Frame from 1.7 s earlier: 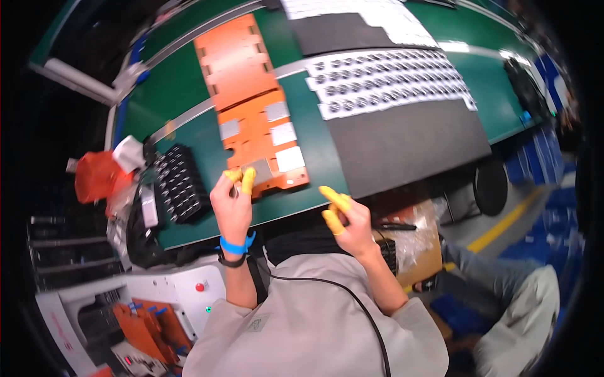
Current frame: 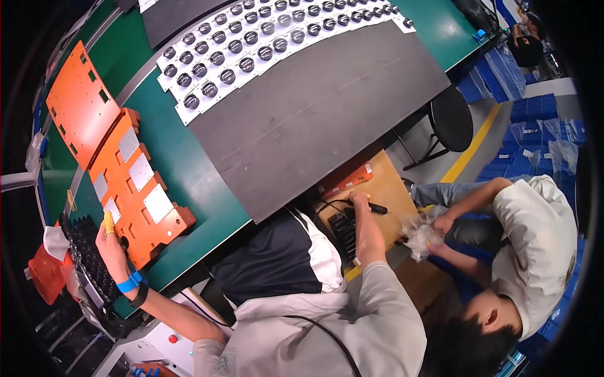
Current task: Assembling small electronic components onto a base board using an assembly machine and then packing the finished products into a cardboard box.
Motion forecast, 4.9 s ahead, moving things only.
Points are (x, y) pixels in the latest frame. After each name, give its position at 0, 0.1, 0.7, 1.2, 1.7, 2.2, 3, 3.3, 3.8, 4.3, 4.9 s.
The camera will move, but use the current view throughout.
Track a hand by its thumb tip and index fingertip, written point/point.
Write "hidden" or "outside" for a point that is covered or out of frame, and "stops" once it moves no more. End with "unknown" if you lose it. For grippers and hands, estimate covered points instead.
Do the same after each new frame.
small white square circuit board: (111, 209) (92, 228) (97, 224) (101, 214) stops
black corded electric screwdriver: (371, 206) (340, 208) (349, 202) (362, 219) (300, 242) (279, 259) (277, 252) (255, 238) (258, 241) (237, 231) (229, 213)
black foam sheet with rows of assembled components: (297, 94) (297, 94) (297, 94) (297, 94) (297, 94) (297, 94) (297, 94) (297, 94) (298, 72) (317, 76) (349, 57)
left hand: (107, 217)/(112, 211) (87, 236)/(91, 230) (97, 230)/(99, 226) (98, 257)/(88, 247) (296, 239)/(307, 240) (267, 237)/(280, 240) (269, 231)/(284, 233) (245, 216)/(256, 215) (247, 222)/(257, 221) (228, 214)/(235, 212) (221, 196)/(224, 198)
right hand: (345, 197)/(349, 197) (319, 201)/(321, 205) (357, 196)/(351, 197) (364, 219)/(357, 221) (303, 272)/(307, 239) (342, 238)/(355, 239) (311, 232)/(309, 223) (284, 197)/(284, 191) (362, 124)/(354, 132) (394, 111)/(383, 105) (404, 98)/(397, 87)

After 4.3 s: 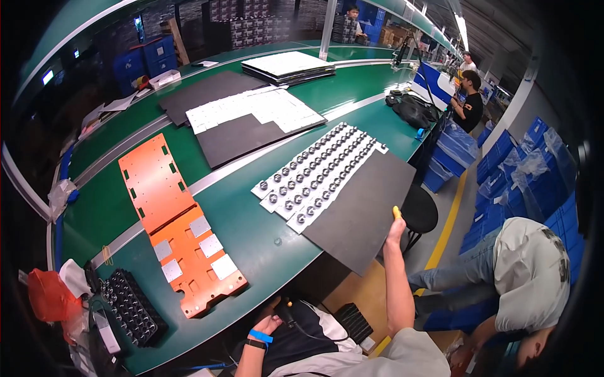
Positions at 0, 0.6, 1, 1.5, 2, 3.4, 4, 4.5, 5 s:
black corded electric screwdriver: (283, 313) (272, 305) (269, 299) (263, 298) (266, 293) (257, 297) (277, 309) (287, 317) (280, 320)
black foam sheet with rows of assembled components: (340, 193) (358, 176) (359, 168) (361, 159) (353, 160) (365, 153) (378, 151) stops
left hand: (276, 299)/(282, 298) (265, 290)/(268, 293) (262, 286)/(266, 286) (258, 277)/(262, 275) (261, 280)/(266, 279) (249, 283)/(257, 283) (265, 299)/(272, 296) (279, 306)/(284, 308) (269, 309)/(278, 309)
right hand: (394, 207)/(386, 205) (402, 196)/(396, 189) (399, 184)/(393, 181) (395, 177)/(390, 176) (371, 196)/(368, 199) (375, 192)/(364, 200) (396, 197)/(391, 197) (301, 313)/(309, 312) (294, 322)/(301, 317)

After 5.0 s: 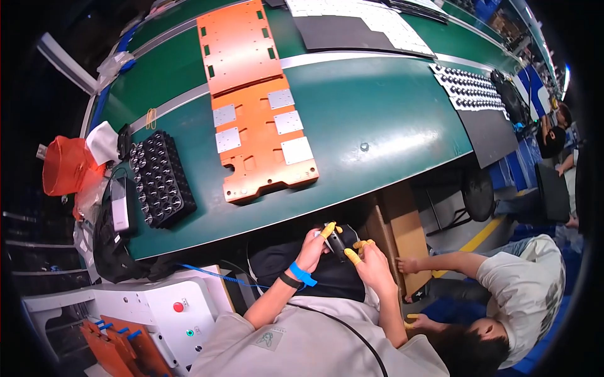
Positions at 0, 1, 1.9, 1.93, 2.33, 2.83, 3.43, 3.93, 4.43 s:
black corded electric screwdriver: (336, 244) (329, 240) (320, 240) (319, 240) (324, 243) (340, 233) (337, 234) (332, 235) (325, 236)
left hand: (329, 226)/(338, 230) (317, 221)/(325, 220) (313, 217)/(321, 217) (312, 217)/(320, 217) (316, 223)/(324, 221) (335, 211)/(339, 205) (334, 211)/(336, 204) (328, 213)/(332, 208) (322, 210)/(329, 205)
right hand: (351, 252)/(359, 248) (336, 262)/(347, 246) (369, 259)/(376, 257) (367, 258)/(374, 256) (381, 237)/(364, 252) (369, 238)/(361, 251) (370, 239)/(361, 247) (374, 238)/(366, 236) (369, 251)/(370, 250)

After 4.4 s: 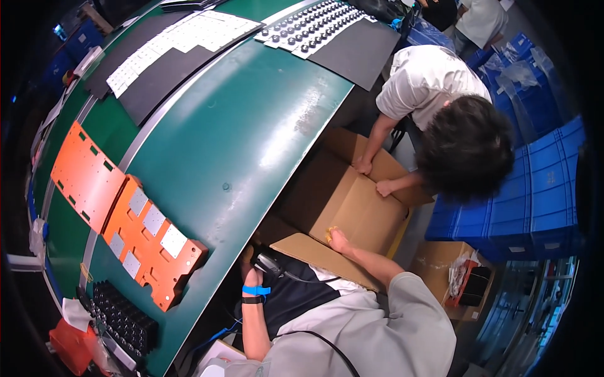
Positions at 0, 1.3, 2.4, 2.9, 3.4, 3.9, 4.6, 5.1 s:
large brown cardboard box: (344, 207) (359, 223) (366, 214) (359, 216) (357, 220) (365, 217) stops
right hand: (327, 235)/(328, 233) (393, 259)/(403, 249) (333, 230)/(336, 231) (296, 218)/(299, 200) (345, 229)/(343, 235) (325, 191)/(330, 193) (323, 202)/(339, 192) (324, 203)/(339, 191)

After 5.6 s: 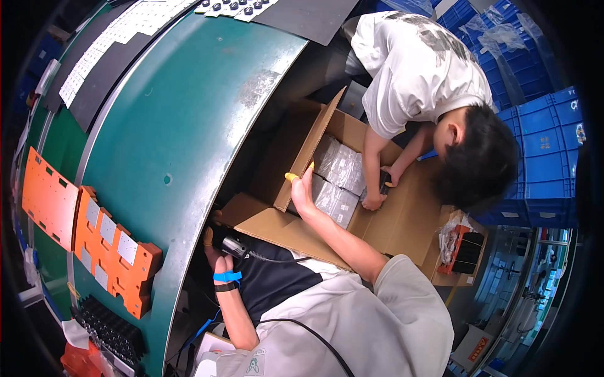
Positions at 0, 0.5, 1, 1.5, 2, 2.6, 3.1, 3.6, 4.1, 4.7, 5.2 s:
black corded electric screwdriver: (233, 246) (235, 246) (235, 244) (235, 242) (237, 244) (233, 244) (231, 242) (239, 235) (241, 234) (238, 234) (234, 237)
large brown cardboard box: (338, 184) (338, 185) (339, 184) (338, 189) (336, 188) (336, 190) (339, 196) (332, 201) (335, 195) (343, 200) (341, 203)
left hand: (207, 228)/(215, 214) (210, 228)/(214, 213) (209, 228)/(214, 217) (208, 224)/(216, 212) (207, 226)/(214, 214) (205, 225)/(215, 213) (203, 222)/(212, 211) (212, 218)/(220, 205) (215, 220)/(218, 208) (209, 216)/(218, 205) (206, 218)/(211, 206)
right hand: (293, 176)/(310, 160) (294, 174)/(309, 161) (347, 220)/(357, 218) (343, 194)/(349, 180) (357, 139)/(365, 129) (386, 160)/(393, 142) (408, 173)/(416, 161) (345, 224)/(348, 219) (339, 214)/(339, 210) (381, 200)/(384, 199) (458, 239)/(451, 238)

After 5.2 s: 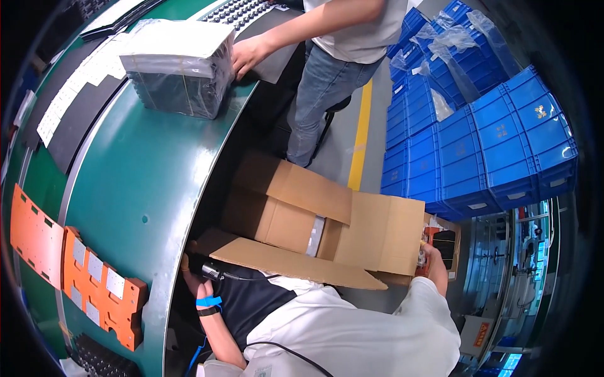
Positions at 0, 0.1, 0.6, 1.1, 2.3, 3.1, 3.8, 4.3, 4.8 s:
black corded electric screwdriver: (210, 271) (209, 272) (207, 272) (192, 265) (195, 267) (196, 273) (196, 266) (192, 270) (192, 268)
large brown cardboard box: (307, 228) (306, 229) (308, 228) (309, 232) (312, 230) (314, 231) (297, 236) stops
left hand: (181, 255)/(185, 244) (182, 255)/(184, 243) (180, 254)/(186, 243) (169, 247)/(178, 236) (171, 246)/(181, 236) (171, 254)/(178, 242) (173, 245)/(182, 236) (168, 252)/(178, 241) (168, 250)/(177, 240)
right hand: (427, 242)/(420, 243) (420, 245)/(413, 245) (393, 261)/(392, 266) (390, 255)/(384, 259) (364, 267)/(362, 265) (345, 257)/(346, 258) (320, 228)/(324, 224) (354, 243)/(351, 248) (396, 265)/(389, 262)

